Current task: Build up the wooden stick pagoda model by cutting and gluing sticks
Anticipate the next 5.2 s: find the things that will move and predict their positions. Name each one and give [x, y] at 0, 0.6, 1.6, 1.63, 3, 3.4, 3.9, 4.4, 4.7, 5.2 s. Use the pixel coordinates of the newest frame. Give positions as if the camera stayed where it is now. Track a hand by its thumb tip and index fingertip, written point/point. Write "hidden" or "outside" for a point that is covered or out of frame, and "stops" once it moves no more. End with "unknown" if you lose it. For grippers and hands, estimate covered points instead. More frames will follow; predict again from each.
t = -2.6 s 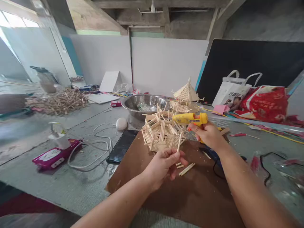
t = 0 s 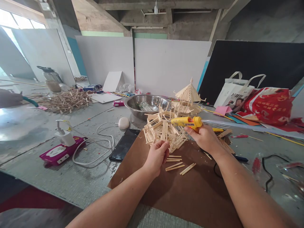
yellow hot glue gun: [188, 122] [190, 121] [192, 120] [193, 120] [188, 128] [189, 128] [192, 122] [190, 122] stops
short wooden stick: [167, 134] [167, 134] [168, 134] [168, 134] [170, 141] [171, 140] [168, 134] [166, 131] stops
right hand: [186, 128]/[187, 132] [188, 127]/[188, 129] [191, 126]/[192, 129] [192, 126]/[192, 129] [187, 134]/[189, 136] [188, 134]/[190, 136] [192, 129]/[193, 134] [189, 129]/[190, 132] [187, 128]/[187, 131] [186, 128]/[187, 132]

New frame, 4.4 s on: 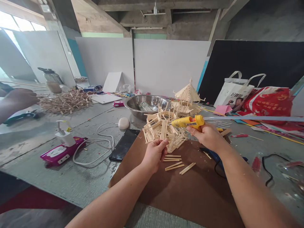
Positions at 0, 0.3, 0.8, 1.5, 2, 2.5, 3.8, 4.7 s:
yellow hot glue gun: [190, 122] [188, 122] [187, 122] [187, 121] [187, 121] [187, 121] [190, 119] [194, 117]
left hand: [169, 139]/[166, 146] [169, 139]/[167, 146] [169, 140]/[166, 147] [168, 140]/[167, 146] [168, 140]/[166, 147] [169, 141]/[165, 147] [172, 147]/[172, 152] [184, 170]/[179, 170]
right hand: [188, 128]/[189, 132] [186, 128]/[186, 131] [185, 128]/[186, 132] [186, 127]/[187, 132] [185, 127]/[187, 132] [186, 127]/[187, 132] [189, 125]/[191, 132] [193, 123]/[195, 129]

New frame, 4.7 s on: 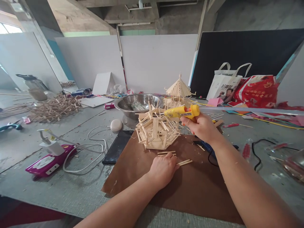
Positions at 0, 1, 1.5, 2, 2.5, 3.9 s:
yellow hot glue gun: [183, 112] [183, 113] [182, 112] [179, 116] [182, 112] [201, 102]
short wooden stick: [182, 163] [168, 138] [171, 138] [174, 143] [174, 155] [167, 144]
left hand: [178, 166]/[174, 166] [171, 145]/[171, 144] [173, 147]/[170, 149] [175, 148]/[175, 153] [170, 148]/[175, 147] [171, 144]/[174, 141]
right hand: [182, 119]/[185, 124] [182, 119]/[185, 124] [180, 120]/[180, 124] [175, 132]/[174, 129] [178, 126]/[177, 126] [192, 113]/[193, 113]

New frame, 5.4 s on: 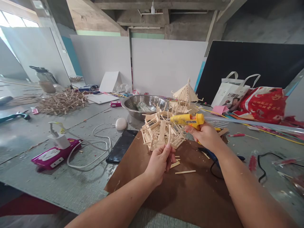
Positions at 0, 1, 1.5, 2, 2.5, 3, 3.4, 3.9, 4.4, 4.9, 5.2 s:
yellow hot glue gun: [189, 119] [187, 121] [187, 121] [188, 121] [188, 126] [186, 128] [186, 129] [186, 129] [188, 127] [191, 120] [190, 120]
short wooden stick: [170, 135] [167, 135] [167, 135] [168, 135] [173, 142] [172, 143] [172, 143] [172, 143] [172, 141] [168, 134] [167, 133]
left hand: [171, 143]/[175, 152] [170, 143]/[173, 150] [171, 143]/[173, 150] [171, 143]/[172, 150] [177, 149]/[179, 157] [176, 148]/[178, 156] [176, 149]/[178, 156] [176, 148]/[178, 155] [175, 147]/[177, 155] [172, 143]/[172, 148] [171, 142]/[170, 147]
right hand: [186, 127]/[188, 130] [184, 128]/[186, 127] [183, 128]/[186, 128] [185, 127]/[187, 126] [187, 134]/[190, 135] [185, 135]/[187, 135] [184, 135]/[186, 135] [185, 136]/[188, 136] [186, 133]/[186, 132] [189, 127]/[190, 129] [188, 127]/[191, 131]

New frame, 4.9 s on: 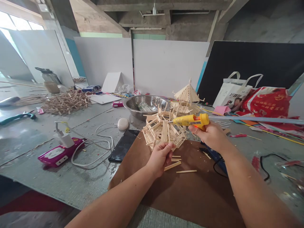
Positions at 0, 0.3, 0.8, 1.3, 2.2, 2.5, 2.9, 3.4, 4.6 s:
left hand: [173, 142]/[173, 148] [172, 141]/[171, 147] [173, 140]/[168, 150] [173, 139]/[168, 149] [170, 139]/[167, 148] [171, 139]/[167, 149] [170, 139]/[167, 148] [165, 139]/[168, 142] [166, 136]/[168, 142]

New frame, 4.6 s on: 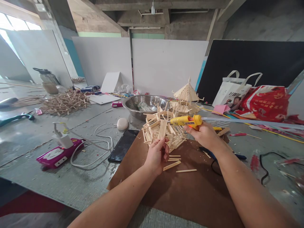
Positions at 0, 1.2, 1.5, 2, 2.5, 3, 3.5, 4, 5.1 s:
short wooden stick: [187, 171] [187, 171] [187, 171] [187, 171] [187, 171] [192, 163] [189, 149] [172, 137] [169, 134]
left hand: [165, 136]/[168, 141] [166, 137]/[167, 142] [165, 137]/[165, 142] [169, 147]/[172, 151] [185, 173]/[182, 171] [183, 165]/[184, 167] [183, 157]/[189, 152] [175, 144]/[173, 149] [169, 141]/[170, 148]
right hand: [185, 127]/[186, 127] [186, 126]/[189, 130] [187, 126]/[190, 130] [188, 125]/[192, 131] [190, 124]/[192, 128] [191, 124]/[192, 128] [185, 127]/[185, 127] stops

